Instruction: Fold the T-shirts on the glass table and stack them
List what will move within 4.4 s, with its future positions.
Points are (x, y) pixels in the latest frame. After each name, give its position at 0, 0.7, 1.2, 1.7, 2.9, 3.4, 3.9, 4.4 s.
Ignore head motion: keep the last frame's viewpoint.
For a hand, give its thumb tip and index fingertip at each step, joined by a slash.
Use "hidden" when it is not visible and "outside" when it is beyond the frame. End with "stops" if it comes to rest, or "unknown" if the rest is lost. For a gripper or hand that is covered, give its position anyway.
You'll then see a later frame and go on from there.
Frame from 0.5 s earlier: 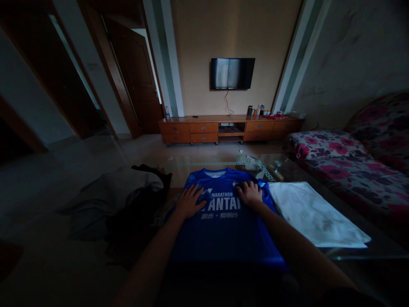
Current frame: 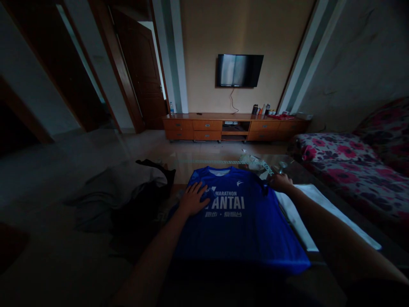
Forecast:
right hand: (269, 183)/(268, 182) (258, 170)/(257, 165) (244, 187)/(246, 182) (256, 216)/(255, 214) (236, 192)/(234, 183) (235, 194)/(235, 184) (237, 183)/(243, 174) (235, 175)/(239, 171)

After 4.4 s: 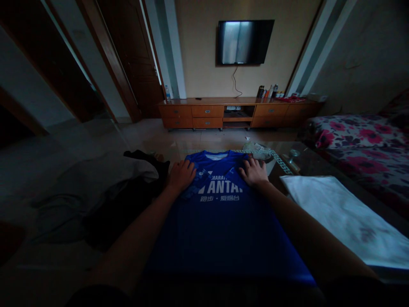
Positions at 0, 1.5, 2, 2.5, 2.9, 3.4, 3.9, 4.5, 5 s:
blue marathon T-shirt: (222, 209) (226, 236) (231, 273) (235, 267) (234, 266) (237, 282) (240, 299) outside hidden
left hand: (196, 170)/(194, 166) outside outside outside/(136, 291) outside/(133, 274) outside/(119, 285) outside/(132, 279) outside unknown

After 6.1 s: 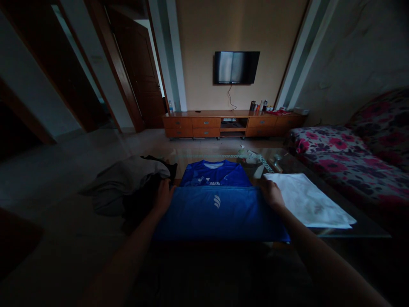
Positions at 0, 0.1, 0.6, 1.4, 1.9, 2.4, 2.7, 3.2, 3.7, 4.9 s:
left hand: (175, 185)/(173, 183) (178, 188)/(177, 185) (191, 205)/(190, 193) (212, 214)/(211, 200) (188, 216)/(185, 198) (187, 212)/(183, 199) (208, 201)/(208, 190) (202, 195)/(201, 185) (194, 198)/(186, 184) (190, 174)/(186, 172)
right hand: (262, 186)/(263, 182) (260, 187)/(260, 183) (251, 197)/(256, 187) (217, 210)/(221, 196) (252, 209)/(256, 195) (255, 203)/(259, 194) (217, 199)/(220, 187) (228, 192)/(231, 182) (248, 193)/(255, 183) (248, 175)/(251, 170)

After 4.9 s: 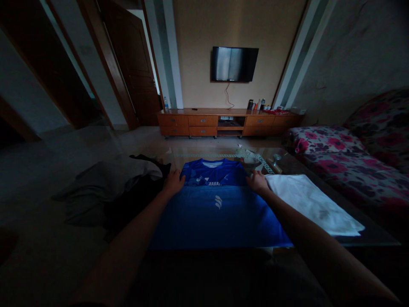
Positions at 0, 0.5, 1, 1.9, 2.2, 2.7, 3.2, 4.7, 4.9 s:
blue marathon T-shirt: (219, 207) (218, 205) (219, 204) (223, 222) stops
left hand: (184, 176)/(180, 174) (189, 166)/(185, 165) (188, 161)/(189, 160) (187, 234)/(198, 228) (180, 240)/(190, 238) (202, 237)/(196, 207) (210, 201)/(208, 190) (185, 196)/(179, 186) (192, 196)/(187, 183)
right hand: (247, 177)/(251, 171) (237, 164)/(239, 165) (237, 157)/(238, 158) (250, 227)/(239, 211) (256, 241)/(246, 241) (244, 227)/(248, 203) (218, 198)/(221, 186) (250, 197)/(257, 187) (245, 196)/(252, 185)

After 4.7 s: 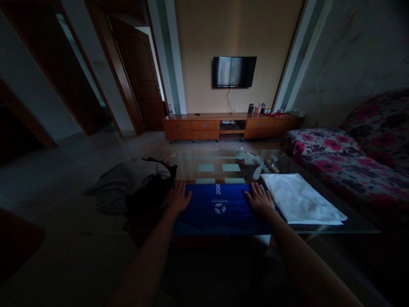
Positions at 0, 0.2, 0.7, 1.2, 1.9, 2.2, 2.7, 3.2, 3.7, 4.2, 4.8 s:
blue marathon T-shirt: (220, 210) (220, 210) (220, 210) (220, 210) (220, 210) (220, 210) (220, 210) (220, 210) (220, 210) (221, 210) (229, 211)
left hand: (190, 192)/(185, 184) (196, 192)/(192, 181) (209, 214)/(206, 196) (207, 213)/(207, 197) (199, 211)/(202, 199) (204, 219)/(205, 203) (200, 219)/(195, 200) (185, 209)/(181, 197) (177, 201)/(168, 202) (181, 202)/(180, 202) (194, 207)/(192, 184)
right hand: (247, 193)/(253, 184) (242, 192)/(249, 183) (228, 209)/(233, 193) (228, 210)/(231, 194) (242, 207)/(245, 194) (239, 212)/(243, 196) (240, 215)/(246, 197) (258, 209)/(262, 195) (243, 197)/(247, 190) (215, 198)/(212, 196) (189, 198)/(191, 185)

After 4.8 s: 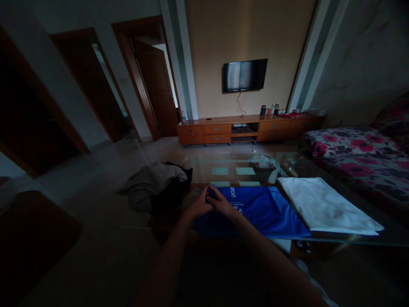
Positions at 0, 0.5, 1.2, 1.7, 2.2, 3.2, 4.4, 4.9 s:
blue marathon T-shirt: (246, 211) (248, 212) (255, 210) (271, 209) (271, 212) hidden (240, 223) (242, 220)
left hand: (212, 207)/(208, 185) (204, 205)/(204, 185) (198, 195)/(199, 185) (206, 195)/(208, 188) (206, 196)/(208, 190) (205, 199)/(209, 200) (242, 206)/(240, 203) (232, 203)/(236, 197)
right hand: (207, 198)/(208, 186) (203, 204)/(204, 190) (231, 192)/(223, 176) (282, 196)/(271, 181) (283, 204)/(284, 196) unknown

